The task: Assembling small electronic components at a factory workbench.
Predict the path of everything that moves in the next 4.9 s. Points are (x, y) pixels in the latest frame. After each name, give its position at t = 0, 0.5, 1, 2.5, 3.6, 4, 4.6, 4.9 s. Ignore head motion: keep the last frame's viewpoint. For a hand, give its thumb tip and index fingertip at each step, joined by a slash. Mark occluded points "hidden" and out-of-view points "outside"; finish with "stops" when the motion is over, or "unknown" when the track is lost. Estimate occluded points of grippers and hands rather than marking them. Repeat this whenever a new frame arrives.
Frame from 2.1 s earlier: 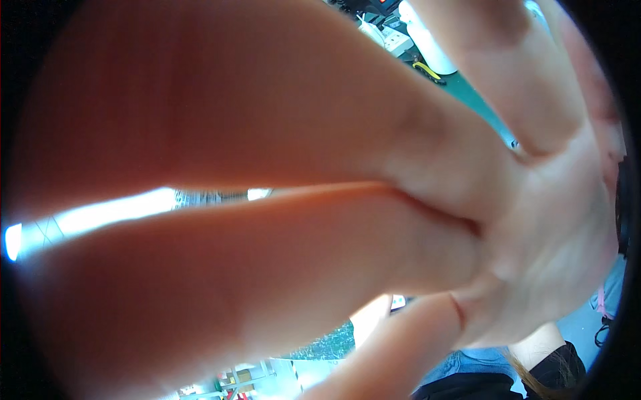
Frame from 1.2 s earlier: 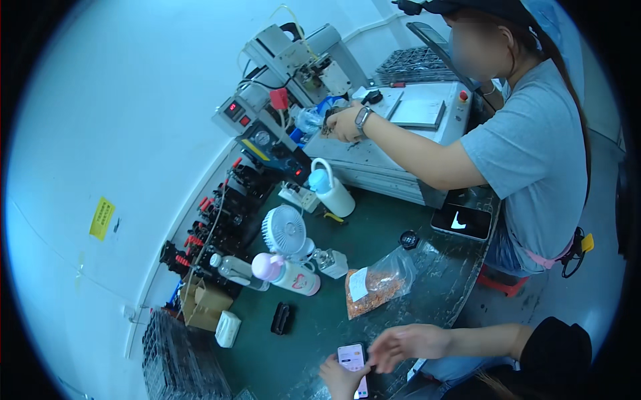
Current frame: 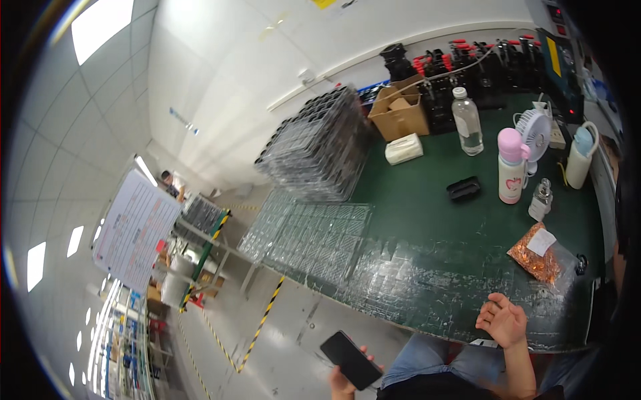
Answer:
left hand: (338, 366)/(354, 342) outside outside (338, 327)/(337, 326) (416, 382)/(416, 374) (514, 375)/(524, 356) (532, 373)/(549, 359) (516, 375)/(535, 353)
right hand: (512, 303)/(492, 294) (513, 295)/(496, 287) (506, 301)/(488, 293) (453, 369)/(445, 362) (478, 333)/(462, 330) (588, 250)/(585, 240) (609, 263)/(613, 251) (604, 262)/(608, 253)

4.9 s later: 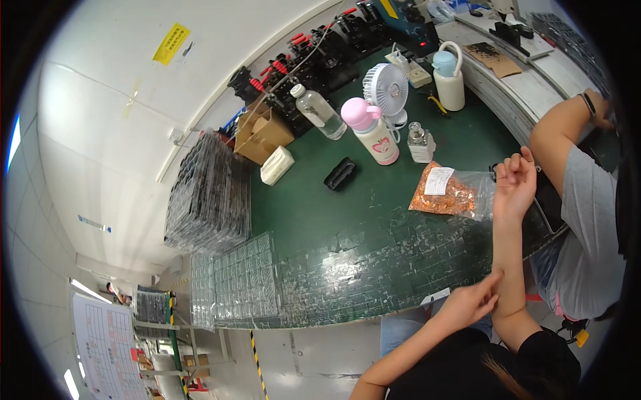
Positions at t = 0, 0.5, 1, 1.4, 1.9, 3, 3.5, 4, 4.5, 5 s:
round black watch case: (494, 172) (494, 172) (494, 172) (494, 172) (494, 172) (497, 176) (498, 201) (470, 245) (469, 246) (463, 246)
left hand: (492, 301)/(497, 273) (484, 302)/(490, 287) (471, 299)/(490, 288) (481, 281)/(487, 268) (485, 311)/(489, 298) (409, 229)/(408, 214) (412, 232)/(411, 219) (413, 230)/(414, 220) (423, 235)/(425, 226) (425, 236)/(427, 228)
right hand: (521, 157)/(521, 147) (508, 156)/(508, 148) (502, 155)/(505, 147) (496, 157)/(497, 151) (526, 166)/(525, 160) (497, 204)/(499, 188) (494, 219)/(497, 207) (466, 259)/(465, 252) (467, 260)/(466, 252) (462, 262)/(461, 256)

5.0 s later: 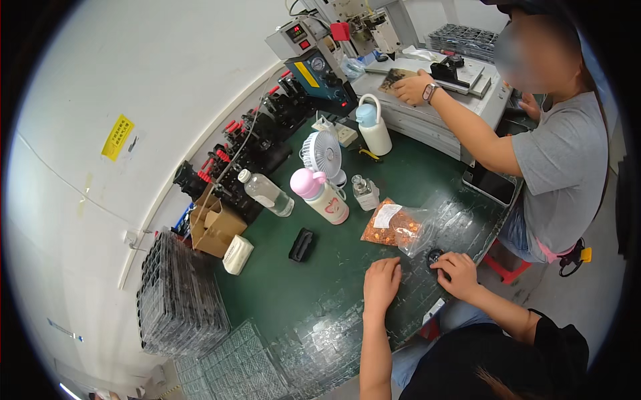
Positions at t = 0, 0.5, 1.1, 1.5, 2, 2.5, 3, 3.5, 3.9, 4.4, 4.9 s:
round black watch case: (436, 259) (397, 275) (379, 274) (378, 274) (380, 271) (383, 269) (385, 270) (377, 266) (372, 265) stops
left hand: (399, 267)/(397, 260) (397, 273)/(394, 264) (372, 270)/(371, 263) (376, 272)/(374, 262) (377, 268)/(376, 259) (380, 267)/(379, 257) (397, 271)/(385, 254) (385, 269)/(375, 249) (380, 268)/(360, 250) stops
right hand: (442, 271)/(438, 267) (414, 291)/(402, 285) (410, 286)/(403, 283) (410, 283)/(404, 281) (411, 282)/(405, 281) (413, 281)/(407, 280) (411, 281)/(406, 279) (429, 259)/(422, 255) (429, 259)/(417, 248) (423, 241)/(410, 229) (391, 245)/(390, 224)

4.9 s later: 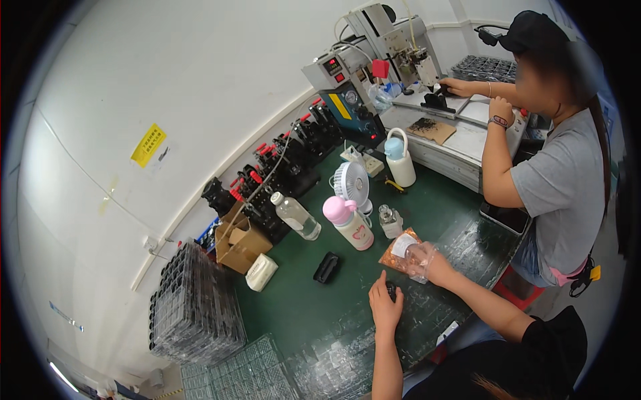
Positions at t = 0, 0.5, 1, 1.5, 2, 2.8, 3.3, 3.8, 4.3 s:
left hand: (398, 289)/(382, 273) (400, 286)/(395, 272) (398, 287)/(395, 274) (396, 287)/(393, 274) (394, 288)/(392, 277) (424, 290)/(424, 280) (420, 291)/(420, 284) (438, 308)/(428, 297) (444, 309)/(436, 300)
right hand: (411, 269)/(411, 250) (409, 270)/(407, 261) (401, 275)/(400, 268) (409, 279)/(408, 272) (444, 267)/(441, 269) (426, 275)/(410, 274) (424, 275)/(416, 275) (433, 277)/(413, 278) (437, 280)/(419, 283)

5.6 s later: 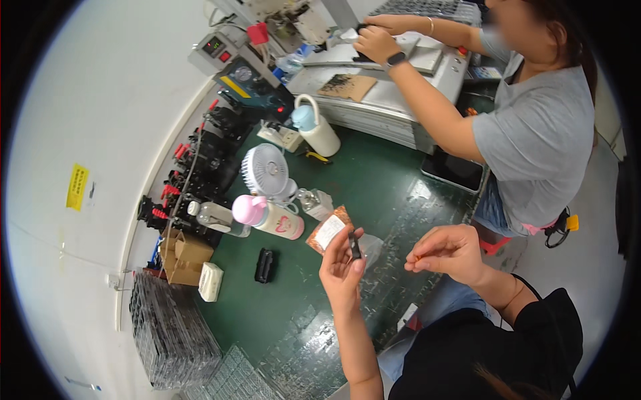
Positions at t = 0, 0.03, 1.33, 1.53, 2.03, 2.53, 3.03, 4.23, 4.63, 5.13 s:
round black watch case: (355, 246) (348, 249) (264, 281) (265, 282) (269, 285) (270, 286) (275, 289) (267, 271) (265, 274) (262, 282)
small orange button: hidden hidden (285, 289) (288, 292) (286, 290) (287, 289) (292, 290) (276, 269) (267, 268) (269, 279)
left hand: (363, 257)/(345, 228) (357, 263)/(338, 230) (305, 295)/(269, 276) (307, 296)/(271, 276) (311, 297)/(268, 276) (302, 295)/(269, 276) (302, 297)/(270, 278) (303, 286)/(269, 260) (264, 282)/(258, 265) (264, 293)/(258, 291)
right hand: (421, 264)/(417, 250) (416, 266)/(412, 252) (292, 287)/(286, 278) (295, 290)/(288, 282) (293, 288)/(285, 280) (295, 287)/(287, 278) (298, 293)/(293, 282) (288, 295)/(273, 256) (289, 284)/(259, 258) (287, 291)/(262, 270)

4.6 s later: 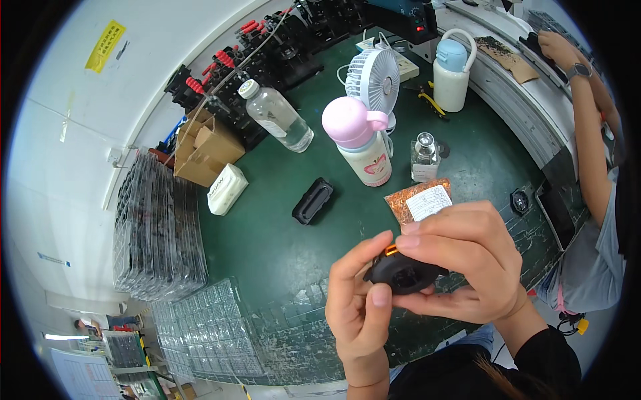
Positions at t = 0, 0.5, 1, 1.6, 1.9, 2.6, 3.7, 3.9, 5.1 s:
round black watch case: (404, 272) (395, 286) (320, 275) (394, 257) (400, 262) (397, 260) (397, 260) (397, 260) hidden
round black watch case: (520, 202) (520, 202) (520, 202) (517, 201) (516, 211) (380, 275) (395, 280) (393, 278) (383, 278)
clear bag of orange parts: (423, 205) (423, 205) (423, 205) (423, 205) (423, 205) (425, 220) (429, 224) stops
small orange button: (392, 250) (391, 273) (291, 269) hidden hidden hidden hidden hidden hidden
left hand: (384, 278)/(361, 228) (381, 303)/(346, 276) (317, 293)/(289, 257) (391, 274)/(397, 258) (385, 276)/(394, 263) (371, 264)/(377, 254) (387, 267)/(395, 255) (388, 267)/(394, 254) (379, 268)/(378, 257)
right hand: (408, 286)/(409, 238) (403, 297)/(405, 262) (415, 331)/(462, 253) (517, 220)/(521, 209) (514, 225)/(517, 219) (436, 248)/(431, 234) (447, 272)/(448, 264) (443, 279)/(443, 271) (396, 270)/(391, 267)

